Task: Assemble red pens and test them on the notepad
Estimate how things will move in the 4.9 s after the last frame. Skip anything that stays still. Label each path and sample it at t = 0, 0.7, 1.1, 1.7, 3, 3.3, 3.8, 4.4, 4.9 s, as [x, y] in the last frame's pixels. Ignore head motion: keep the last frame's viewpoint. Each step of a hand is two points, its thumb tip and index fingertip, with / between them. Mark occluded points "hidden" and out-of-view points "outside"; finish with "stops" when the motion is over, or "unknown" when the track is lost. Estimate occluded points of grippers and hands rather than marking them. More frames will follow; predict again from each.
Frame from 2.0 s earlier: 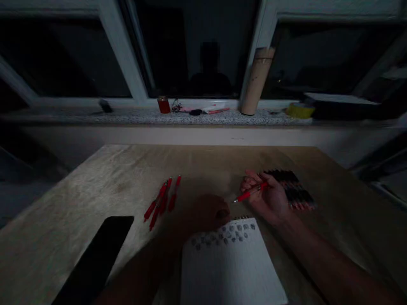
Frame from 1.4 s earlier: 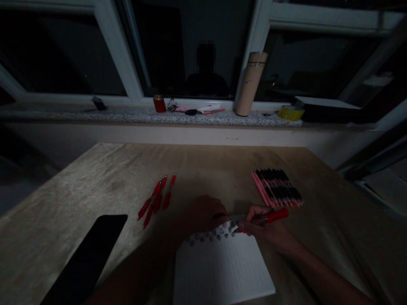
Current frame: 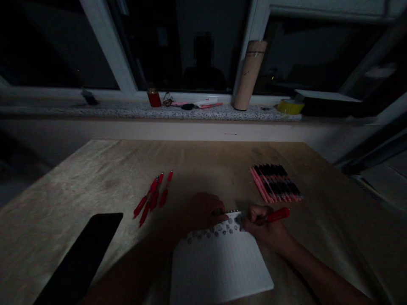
red click pen: [265, 219] [266, 218] [265, 217] [257, 207] [231, 201] [229, 201] [272, 183] [268, 182] [268, 184]
left hand: [228, 220]/[222, 216] [228, 220]/[222, 216] [228, 220]/[222, 215] [242, 227]/[234, 227] [212, 183]/[216, 193] [210, 181]/[214, 189] [209, 180]/[214, 185] [212, 182]/[216, 188] [203, 206]/[202, 201]
right hand: [242, 220]/[257, 226] [242, 219]/[259, 226] [242, 219]/[258, 224] [282, 186]/[257, 203] [255, 216]/[246, 215] [250, 220]/[252, 229] [282, 196]/[282, 202] [277, 199]/[281, 207] [251, 216]/[254, 222]

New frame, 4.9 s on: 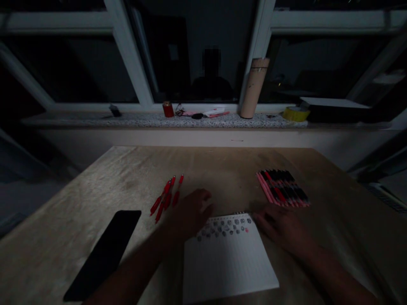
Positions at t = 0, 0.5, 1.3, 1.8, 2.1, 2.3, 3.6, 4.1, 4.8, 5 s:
red click pen: [178, 191] [178, 191] [178, 191] [178, 191] [178, 191] hidden [235, 195] [223, 174] [223, 176] [218, 176]
left hand: [213, 206]/[212, 201] [131, 234]/[119, 226] [129, 229]/[121, 209] [197, 190]/[197, 182] [197, 200]/[200, 194] [211, 219]/[217, 215] [213, 203]/[214, 207] [210, 178]/[208, 187] [208, 178]/[206, 188] [206, 178]/[204, 187]
right hand: [257, 217]/[261, 224] [247, 227]/[246, 230] [225, 219]/[227, 223] unknown

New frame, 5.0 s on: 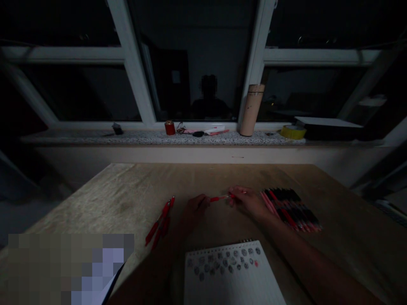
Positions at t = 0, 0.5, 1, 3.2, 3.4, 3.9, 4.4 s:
red click pen: [223, 197] [222, 208] [220, 207] hidden [206, 203] [197, 195] [206, 202]
red ink refill: hidden hidden hidden hidden [218, 203] [226, 198] [224, 211]
right hand: [232, 190]/[231, 196] [225, 212]/[226, 215] [226, 209]/[227, 209] [224, 213]/[223, 210] [225, 207]/[225, 203] [234, 205]/[229, 202] [233, 208]/[228, 206]

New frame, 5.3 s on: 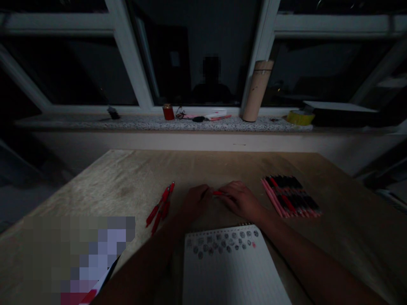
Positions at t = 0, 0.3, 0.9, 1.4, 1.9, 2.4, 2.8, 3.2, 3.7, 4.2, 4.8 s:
left hand: [212, 190]/[208, 200] [213, 189]/[210, 200] [212, 186]/[209, 198] [210, 182]/[206, 196] [210, 181]/[207, 195] [208, 182]/[205, 194] [208, 181]/[205, 195] [208, 183]/[204, 194] [209, 195]/[208, 192] [214, 194]/[213, 193] [214, 193]/[213, 192]
right hand: [222, 199]/[218, 194] [222, 197]/[216, 195] [225, 188]/[227, 200] [224, 187]/[223, 196] [224, 187]/[223, 194] [221, 188]/[220, 188] [222, 190]/[217, 189] [225, 189]/[224, 194] [224, 191]/[223, 192] [224, 190]/[221, 189] [235, 190]/[230, 190]

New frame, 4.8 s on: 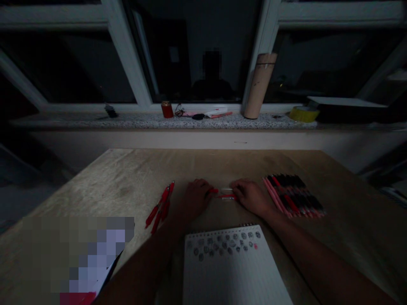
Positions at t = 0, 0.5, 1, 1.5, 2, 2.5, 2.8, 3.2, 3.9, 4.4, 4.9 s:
left hand: [214, 193]/[213, 192] [214, 193]/[215, 191] [207, 194]/[214, 190] [206, 196]/[214, 190] [207, 197]/[215, 192] [219, 201]/[221, 198] [216, 197]/[216, 196] [214, 197]/[214, 197] [207, 189]/[209, 185] [189, 177]/[195, 177] [189, 177]/[195, 177]
right hand: [236, 189]/[231, 190] [237, 199]/[235, 199] [234, 197]/[229, 196] [231, 200]/[224, 198] [241, 200]/[226, 196] [240, 200]/[222, 196] [242, 197]/[229, 194] [244, 197]/[230, 194] [230, 189]/[227, 189] [256, 171]/[251, 174] [254, 172]/[252, 174]

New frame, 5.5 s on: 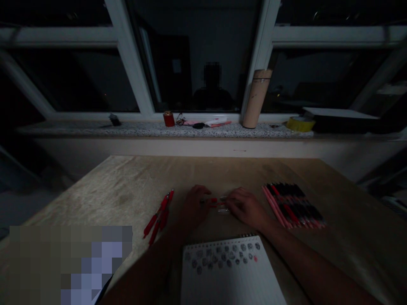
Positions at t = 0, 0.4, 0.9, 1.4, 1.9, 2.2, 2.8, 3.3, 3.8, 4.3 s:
left hand: [208, 200]/[211, 196] [211, 207]/[215, 202] [213, 205]/[215, 203] [215, 206]/[215, 205] [214, 205]/[215, 206] [217, 208]/[217, 208] [211, 204]/[215, 204] [215, 206]/[217, 205] [214, 209]/[223, 198] [212, 201]/[216, 194]
right hand: [229, 202]/[227, 203] [225, 213]/[225, 213] [226, 208]/[224, 210] [226, 207]/[223, 209] [224, 208]/[220, 211] [225, 207]/[218, 209] [225, 214]/[223, 213] [223, 209]/[220, 206] [224, 209]/[218, 205] [228, 202]/[223, 194]

